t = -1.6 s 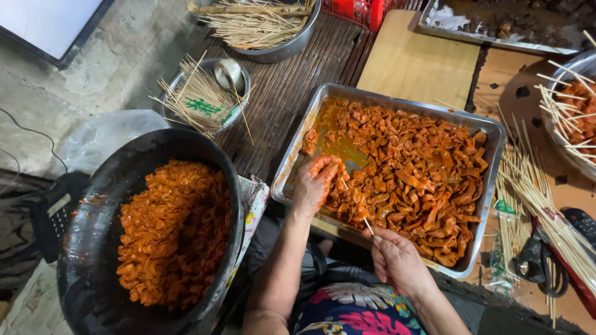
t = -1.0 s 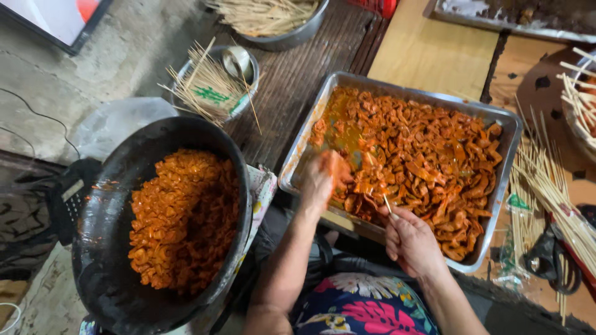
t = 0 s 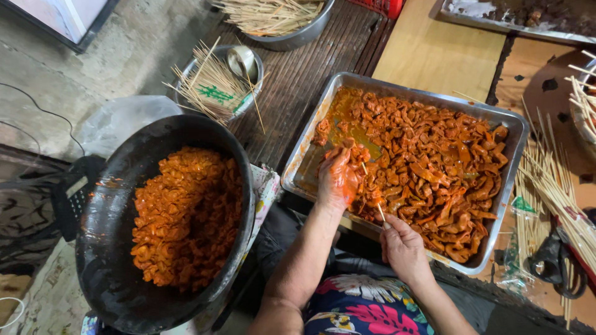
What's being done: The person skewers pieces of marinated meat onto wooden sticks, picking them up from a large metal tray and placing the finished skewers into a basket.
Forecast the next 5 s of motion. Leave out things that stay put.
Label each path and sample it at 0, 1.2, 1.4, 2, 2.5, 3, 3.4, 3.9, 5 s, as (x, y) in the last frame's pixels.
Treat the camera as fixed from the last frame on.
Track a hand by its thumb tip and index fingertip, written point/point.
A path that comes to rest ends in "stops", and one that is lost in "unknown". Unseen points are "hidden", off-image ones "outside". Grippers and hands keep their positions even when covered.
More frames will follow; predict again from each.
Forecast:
wooden skewer with marinated meat: (373, 194) (367, 202) (369, 207) (364, 202) (366, 179) (353, 182) (358, 178) outside hidden
left hand: (348, 149)/(352, 143) (336, 160)/(344, 149) (338, 169)/(351, 157) (345, 166)/(354, 154) (377, 167)/(376, 168) (357, 151)/(352, 147) (355, 162)/(350, 153) (364, 184)/(359, 173) (367, 186)/(362, 180)
right hand: (387, 226)/(377, 219) (388, 234)/(376, 231) (394, 241)/(382, 238) (384, 230)/(371, 227) (380, 211)/(372, 219) (366, 213)/(359, 219) (388, 228)/(383, 230) outside outside

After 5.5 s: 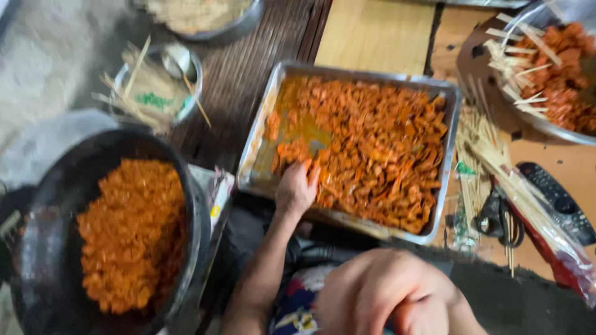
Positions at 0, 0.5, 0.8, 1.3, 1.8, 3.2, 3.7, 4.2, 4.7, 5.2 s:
wooden skewer: hidden hidden hidden hidden hidden hidden hidden hidden (385, 214) (347, 216)
left hand: (319, 167)/(311, 161) (317, 161)/(308, 157) (317, 161)/(309, 154) (316, 161)/(305, 154) (323, 170)/(316, 167) (325, 176)/(317, 167) (322, 172)/(314, 164) (313, 173)/(305, 165) (291, 155)/(291, 151) (284, 160)/(286, 153)
right hand: (413, 317)/(375, 331) (355, 323)/outside (360, 312)/outside (329, 262)/(327, 293) (460, 227)/(443, 224) (497, 147)/(502, 147) (494, 136)/(498, 139) (464, 124)/(460, 119) (387, 213)/(380, 210) (352, 225)/(347, 227)

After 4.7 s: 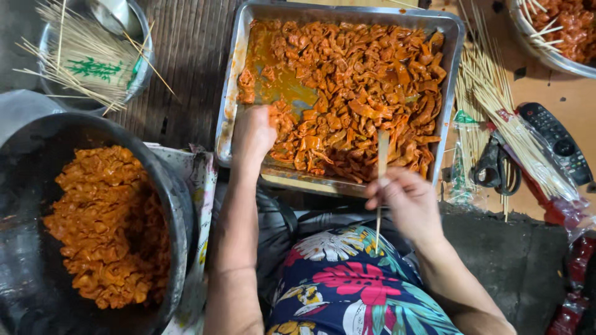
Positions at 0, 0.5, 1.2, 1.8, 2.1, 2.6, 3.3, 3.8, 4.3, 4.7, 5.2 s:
wooden skewer: (381, 181) (339, 183) (379, 186) (346, 170) (335, 166) (336, 172) (353, 158) (336, 149) (321, 151) (313, 149) (316, 148)
curled piece of marinated meat: hidden hidden hidden hidden hidden hidden hidden (288, 92) (293, 116) (290, 117) (292, 136)
left hand: (271, 118)/(271, 113) (263, 126)/(265, 116) (318, 139)/(322, 129) (304, 121)/(313, 112) (306, 122)/(312, 113) (316, 144)/(323, 130) (276, 80)/(275, 74) (293, 87)/(294, 81) (291, 111)/(290, 102) (288, 114)/(288, 107) (281, 124)/(301, 121)
right hand: (383, 181)/(375, 178) (345, 192)/(339, 194) (382, 206)/(377, 207) (355, 196)/(352, 201) (352, 197)/(349, 202) (349, 195)/(346, 197) (370, 192)/(366, 193) (356, 184)/(351, 183) (341, 183)/(335, 183) (326, 170)/(321, 176) (328, 170)/(323, 172)

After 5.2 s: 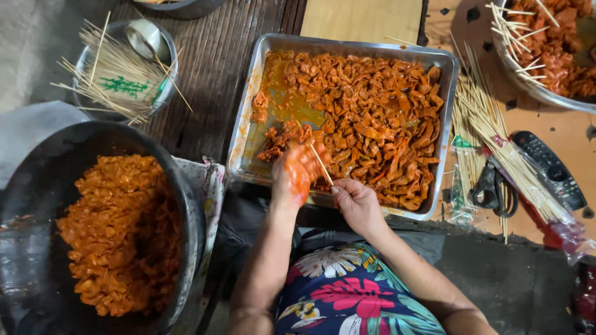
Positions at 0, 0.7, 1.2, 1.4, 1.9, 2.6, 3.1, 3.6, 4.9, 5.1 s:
wooden skewer: (323, 167) (311, 176) (319, 175) (339, 156) (417, 159) (375, 162) (365, 162) (377, 151) (332, 167) (328, 167)
curled piece of marinated meat: (301, 156) (287, 145) (295, 146) (347, 166) (420, 171) (381, 173) (372, 172) (384, 165) (342, 181) (337, 180)
left hand: (291, 145)/(309, 143) (278, 136)/(284, 128) (293, 152)/(301, 136) (339, 168)/(353, 153) (387, 138)/(392, 133) (355, 131)/(361, 118) (346, 143)/(354, 125) (302, 87)/(304, 76) (298, 129)/(299, 122) (298, 134)/(297, 126)
right hand: (334, 188)/(330, 190) (324, 197)/(322, 199) (334, 196)/(329, 200) (361, 191)/(355, 191) (427, 193)/(419, 202) (393, 195)/(389, 198) (384, 194)/(379, 196) (396, 186)/(392, 188) (358, 201)/(355, 207) (352, 200)/(347, 206)

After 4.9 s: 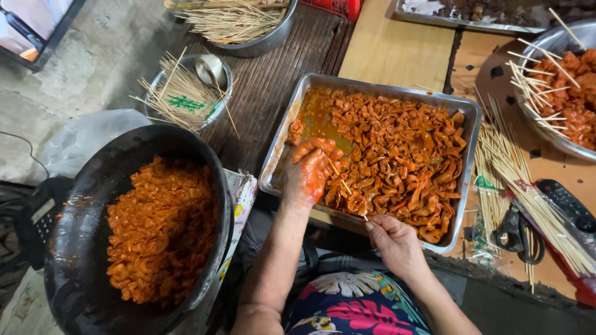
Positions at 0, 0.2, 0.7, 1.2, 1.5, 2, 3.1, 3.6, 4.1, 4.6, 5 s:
wooden skewer: (347, 190) (343, 189) (347, 189) (341, 192) (337, 196) (334, 192) (351, 197) (432, 191) (392, 184) (356, 191) (349, 189)
curled piece of marinated meat: (356, 204) (351, 202) (349, 193) (344, 198) (341, 204) (338, 198) (355, 200) (435, 209) (397, 197) (363, 204) (355, 202)
piece of marinated meat: hidden hidden hidden hidden hidden hidden hidden hidden (337, 154) (316, 162) (315, 163)
left hand: (321, 150)/(322, 144) (320, 155)/(320, 148) (320, 162)/(327, 157) (315, 157)/(329, 158) (308, 151)/(314, 148) (304, 155)/(306, 147) (348, 176)/(351, 163) (374, 144)/(375, 139) (344, 159)/(343, 152) (321, 159)/(322, 151) (319, 158)/(324, 155)
right hand: (369, 225)/(365, 230) (363, 223)/(358, 228) (359, 214)/(353, 217) (354, 217)/(348, 222) (352, 221)/(349, 229) (347, 219)/(343, 224) (364, 221)/(360, 221) (438, 232)/(431, 234) (403, 221)/(397, 222) (374, 227)/(369, 230) (366, 224)/(361, 226)

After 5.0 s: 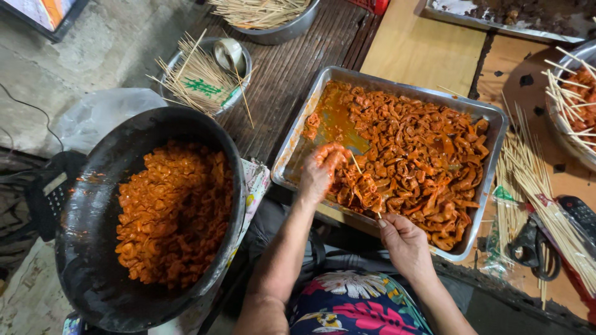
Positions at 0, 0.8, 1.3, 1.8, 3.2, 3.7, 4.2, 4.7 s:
wooden skewer: (367, 186) (358, 192) (358, 193) (364, 184) (371, 185) (368, 183) (387, 184) (403, 185)
curled piece of marinated meat: (372, 199) (365, 204) (364, 204) (370, 197) (378, 199) (375, 198) (393, 200) (407, 200)
piece of marinated meat: (335, 156) (334, 160) (341, 165) (358, 176) (367, 178) (365, 178) (385, 179) (401, 178)
left hand: (339, 152)/(345, 149) (340, 154)/(344, 152) (342, 165)/(347, 153) (362, 169)/(365, 159) (338, 134)/(340, 131) (332, 138)/(337, 129) (335, 145)/(337, 133) (356, 134)/(357, 130)
right hand: (382, 223)/(376, 225) (378, 226)/(374, 228) (376, 225)/(374, 226) (381, 218)/(376, 218) (388, 219)/(383, 220) (384, 220)/(380, 221) (402, 223)/(397, 222) (416, 225)/(411, 228)

